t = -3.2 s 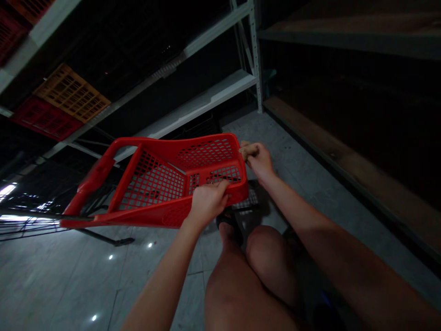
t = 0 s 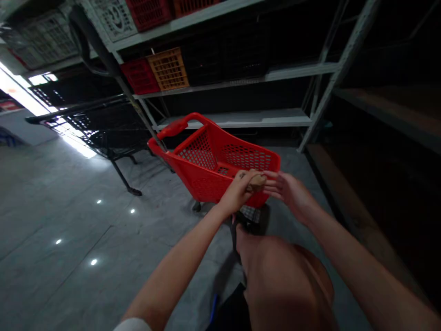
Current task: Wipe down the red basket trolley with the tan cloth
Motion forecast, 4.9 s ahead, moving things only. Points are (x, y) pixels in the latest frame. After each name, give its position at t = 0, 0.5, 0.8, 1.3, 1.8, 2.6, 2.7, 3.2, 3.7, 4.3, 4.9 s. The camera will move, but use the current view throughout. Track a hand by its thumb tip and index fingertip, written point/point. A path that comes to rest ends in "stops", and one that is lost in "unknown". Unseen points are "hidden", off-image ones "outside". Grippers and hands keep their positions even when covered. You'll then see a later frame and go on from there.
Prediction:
red basket trolley: (219, 165) (226, 163) (231, 165) (232, 165) (236, 161) (231, 158) (230, 158) (234, 161) stops
tan cloth: (256, 182) (233, 173) (255, 180) (214, 169) (262, 182) (251, 182) (252, 182) (258, 184) (266, 187) (198, 155) (263, 193)
left hand: (250, 189)/(261, 173) (238, 176)/(234, 170) (242, 184)/(251, 177) (217, 179)/(224, 166) (258, 191)/(265, 185) (250, 194)/(255, 181) (254, 196)/(260, 184) unknown
right hand: (275, 171)/(263, 171) (269, 179)/(264, 184) (280, 184)/(276, 187) (274, 182)/(269, 187) (278, 184)/(272, 188) unknown

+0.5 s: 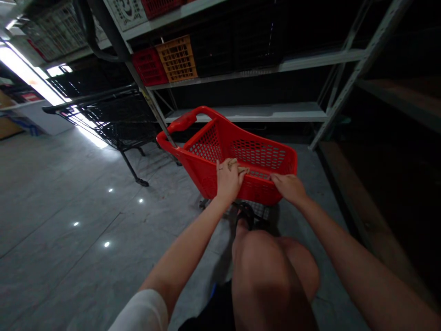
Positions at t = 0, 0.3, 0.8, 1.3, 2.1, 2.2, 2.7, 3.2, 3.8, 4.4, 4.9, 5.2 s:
red basket trolley: (231, 158) (235, 161) (237, 160) (241, 157) (236, 153) (235, 153) (239, 156) (239, 156) (240, 159) (237, 158) stops
tan cloth: (238, 168) (259, 177) (218, 163) (267, 179) (256, 179) (256, 179) (263, 181) (271, 184) (203, 148) (268, 190) (210, 170) (247, 189)
left hand: (242, 172)/(238, 165) (246, 180)/(256, 173) (221, 174)/(228, 161) (262, 188)/(270, 183) (254, 190)/(260, 178) (258, 193)/(265, 181) unknown
right hand: (274, 177)/(269, 182) (286, 182)/(282, 185) (279, 180)/(274, 185) (283, 182)/(278, 186) unknown

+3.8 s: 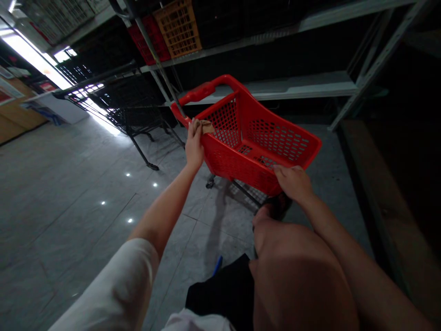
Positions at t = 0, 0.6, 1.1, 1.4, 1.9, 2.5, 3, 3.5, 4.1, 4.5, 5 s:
red basket trolley: (245, 138) (242, 137) (241, 137) (243, 134) (245, 134) (249, 132) (242, 131) (248, 135) (254, 141) (257, 138) (256, 142)
tan cloth: (205, 128) (273, 170) (213, 151) (251, 170) (196, 126) (235, 157) (248, 167) (289, 173) (226, 156) (304, 177) (232, 174)
left hand: (203, 137)/(204, 122) (265, 192)/(281, 181) (224, 164)/(218, 146) (253, 179)/(248, 162) (204, 135)/(194, 126) (238, 164)/(231, 151) (257, 185)/(260, 167) (275, 187)/(291, 185) (213, 167)/(227, 166) (304, 194)/(321, 197) (231, 175)/(233, 178)

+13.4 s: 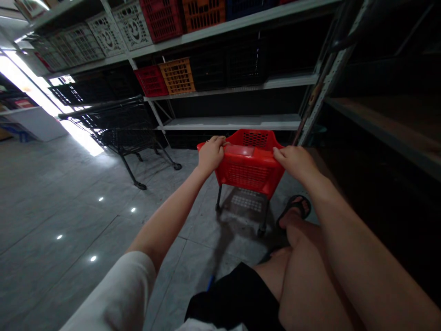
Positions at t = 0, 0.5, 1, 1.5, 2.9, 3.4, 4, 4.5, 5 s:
red basket trolley: (248, 164) (258, 161) (260, 164) (259, 163) (259, 165) (258, 163) (260, 162) (265, 164) (272, 166)
tan cloth: (223, 143) (266, 147) (260, 149) (257, 147) (253, 170) (264, 164) (274, 156) (251, 161) (299, 155)
left hand: (221, 147)/(229, 142) (264, 158)/(275, 150) (258, 159)/(267, 147) (253, 154)/(255, 146) (244, 179)/(259, 177) (262, 176)/(274, 174) (261, 168)/(263, 134) (247, 170)/(233, 166) (265, 195)/(267, 175)
right hand: (273, 150)/(275, 162) (293, 148)/(294, 156) (297, 148)/(294, 159) (291, 149)/(290, 159) (292, 151)/(289, 159) (291, 149)/(288, 159) (287, 151)/(280, 143) (260, 157)/(251, 151) (305, 149)/(298, 149)

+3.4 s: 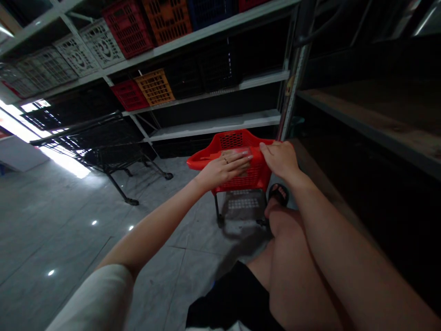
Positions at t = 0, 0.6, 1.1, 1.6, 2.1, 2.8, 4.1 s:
red basket trolley: (236, 162) (235, 161) (242, 161) (245, 163) (244, 159) (240, 161) (230, 174)
tan cloth: (240, 162) (248, 153) (227, 161) (270, 148) (259, 155) (286, 150) (267, 165)
left hand: (239, 173)/(250, 170) (237, 166)/(234, 133) (225, 170)/(213, 168) (241, 191)/(242, 172) (261, 175)/(254, 166) (260, 174)/(255, 158) (264, 166)/(271, 167)
right hand: (262, 144)/(263, 153) (258, 146)/(252, 140) (234, 156)/(225, 151) (274, 143)/(269, 143) (258, 154)/(255, 155) (289, 138)/(286, 140) (270, 163)/(276, 172)

